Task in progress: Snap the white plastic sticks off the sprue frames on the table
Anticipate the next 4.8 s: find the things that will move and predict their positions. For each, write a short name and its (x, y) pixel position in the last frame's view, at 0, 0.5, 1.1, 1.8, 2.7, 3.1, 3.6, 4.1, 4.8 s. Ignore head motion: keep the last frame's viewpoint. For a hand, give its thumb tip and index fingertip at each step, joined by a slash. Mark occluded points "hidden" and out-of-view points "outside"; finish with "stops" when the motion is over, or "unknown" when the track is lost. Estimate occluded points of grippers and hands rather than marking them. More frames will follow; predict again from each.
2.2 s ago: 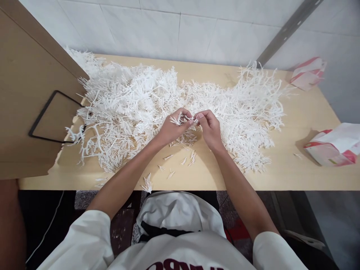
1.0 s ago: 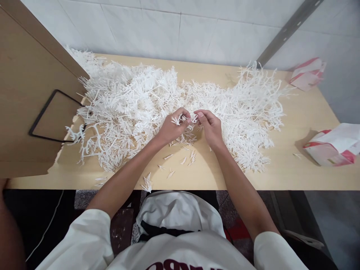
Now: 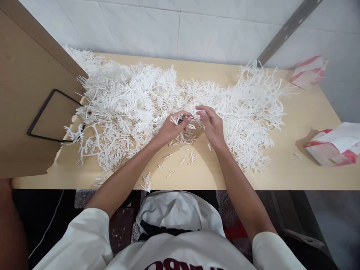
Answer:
white plastic sprue with sticks: (181, 120) (187, 125) (185, 114) (184, 125) (184, 126) (181, 118) (180, 123) (176, 112) (172, 113)
left hand: (193, 118)/(193, 119) (187, 125)/(187, 125) (185, 117)/(187, 106) (190, 122)/(188, 125) (190, 121)/(188, 121) (190, 115)/(187, 116) (190, 119)/(187, 120) (186, 107)/(182, 107) (182, 106)/(179, 112)
right hand: (202, 112)/(196, 109) (194, 117)/(195, 126) (194, 116)/(193, 109) (193, 118)/(195, 127) (194, 119)/(195, 128) (192, 118)/(188, 115) (191, 120)/(189, 124) (195, 115)/(194, 106) (189, 121)/(186, 123)

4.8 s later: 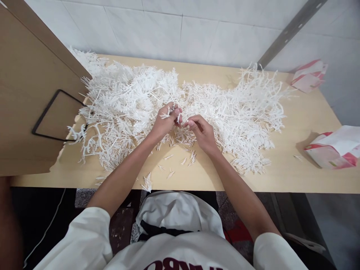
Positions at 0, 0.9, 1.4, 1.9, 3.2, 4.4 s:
white plastic sprue with sticks: (174, 115) (174, 113) (171, 112) (184, 122) (189, 121) (194, 118)
left hand: (183, 107)/(181, 113) (183, 109)/(182, 112) (181, 107)/(177, 114) (189, 127)/(193, 112) (195, 120)/(184, 117) (194, 118)/(192, 121)
right hand: (190, 122)/(187, 124) (202, 115)/(196, 114) (190, 126)/(185, 130) (189, 124)/(186, 119) (197, 117)/(199, 119) (210, 112)/(206, 112)

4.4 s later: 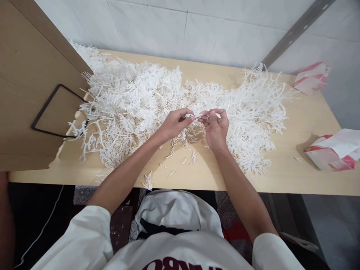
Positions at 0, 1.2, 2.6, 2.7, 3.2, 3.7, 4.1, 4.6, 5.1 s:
white plastic sprue with sticks: (197, 117) (183, 116) (191, 119) (193, 119) (191, 119) (191, 123) (193, 120) (192, 124) (194, 125)
left hand: (197, 117)/(195, 120) (183, 117)/(186, 113) (194, 126)/(193, 115) (199, 124)/(192, 121) (195, 118)/(191, 115) (194, 123)/(194, 127) (195, 120)/(194, 122) (195, 124)/(192, 127) (192, 125)/(190, 126)
right hand: (213, 112)/(209, 112) (205, 118)/(202, 126) (194, 120)/(193, 124) (199, 116)/(198, 125) (197, 119)/(196, 117) (196, 121)/(195, 121) (201, 117)/(195, 117) (197, 121)/(202, 132) (196, 122)/(196, 127)

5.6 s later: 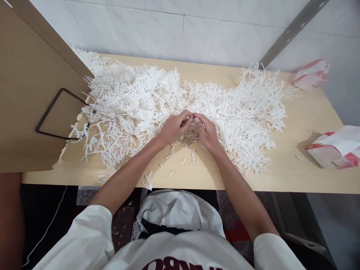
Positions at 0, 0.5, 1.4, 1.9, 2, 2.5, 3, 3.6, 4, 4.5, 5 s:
white plastic sprue with sticks: (191, 119) (177, 115) hidden hidden hidden hidden hidden hidden hidden hidden hidden
white plastic sprue with sticks: hidden hidden hidden hidden hidden (190, 115) (188, 115) (184, 115) (188, 120) (194, 124) (187, 120)
left hand: (192, 120)/(192, 121) (183, 114)/(182, 116) (189, 118)/(186, 117) (179, 111)/(183, 109) (180, 113)/(187, 105) (197, 120)/(194, 104) (187, 117)/(193, 112) (196, 116)/(189, 112) (194, 121)/(194, 122) (192, 126)/(193, 125) (195, 120)/(193, 121)
right hand: (196, 119)/(190, 116) (200, 118)/(198, 124) (202, 115)/(201, 117) (222, 111)/(225, 103) (208, 117)/(212, 104) (194, 122)/(191, 122) (199, 116)/(203, 116) (196, 122)/(194, 116) (196, 120)/(196, 119) (198, 121)/(198, 126) (194, 121)/(193, 124)

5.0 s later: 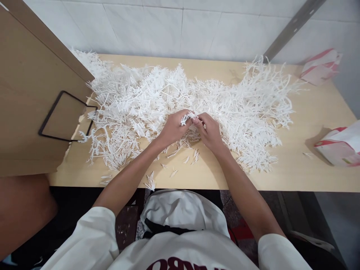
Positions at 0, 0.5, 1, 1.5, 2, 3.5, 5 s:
white plastic sprue with sticks: (188, 119) (191, 121) (194, 124) (189, 117) (190, 122) (185, 113) (186, 118)
left hand: (197, 119)/(194, 119) (194, 122)/(193, 123) (193, 124)/(192, 126) (193, 118)/(194, 115) (200, 122)/(192, 125) (194, 114)/(189, 110) (197, 121)/(193, 120)
right hand: (195, 119)/(195, 122) (199, 119)/(200, 129) (201, 122)/(204, 129) (198, 119)/(193, 118) (195, 122)/(197, 130) (205, 113)/(196, 108) (205, 113)/(201, 122)

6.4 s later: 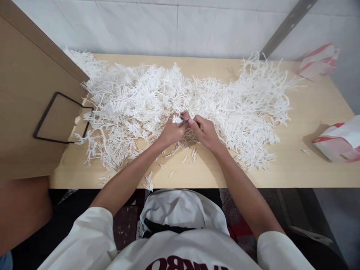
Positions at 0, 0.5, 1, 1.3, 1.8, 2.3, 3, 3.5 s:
white plastic sprue with sticks: (179, 119) (172, 112) (173, 113) (178, 115) (189, 116) (188, 115) (191, 122) (183, 118)
left hand: (194, 122)/(184, 121) (188, 111)/(175, 111) (187, 115)/(176, 113) (181, 109)/(182, 108) (192, 125)/(197, 109) (194, 117)/(192, 114) (190, 124)/(191, 122) (185, 119)/(184, 119)
right hand: (190, 120)/(196, 129) (194, 116)/(189, 119) (190, 121)/(189, 127) (192, 122)/(189, 124) (190, 122)/(197, 102) (196, 116)/(196, 116) (195, 118)/(196, 127) (201, 119)/(202, 132)

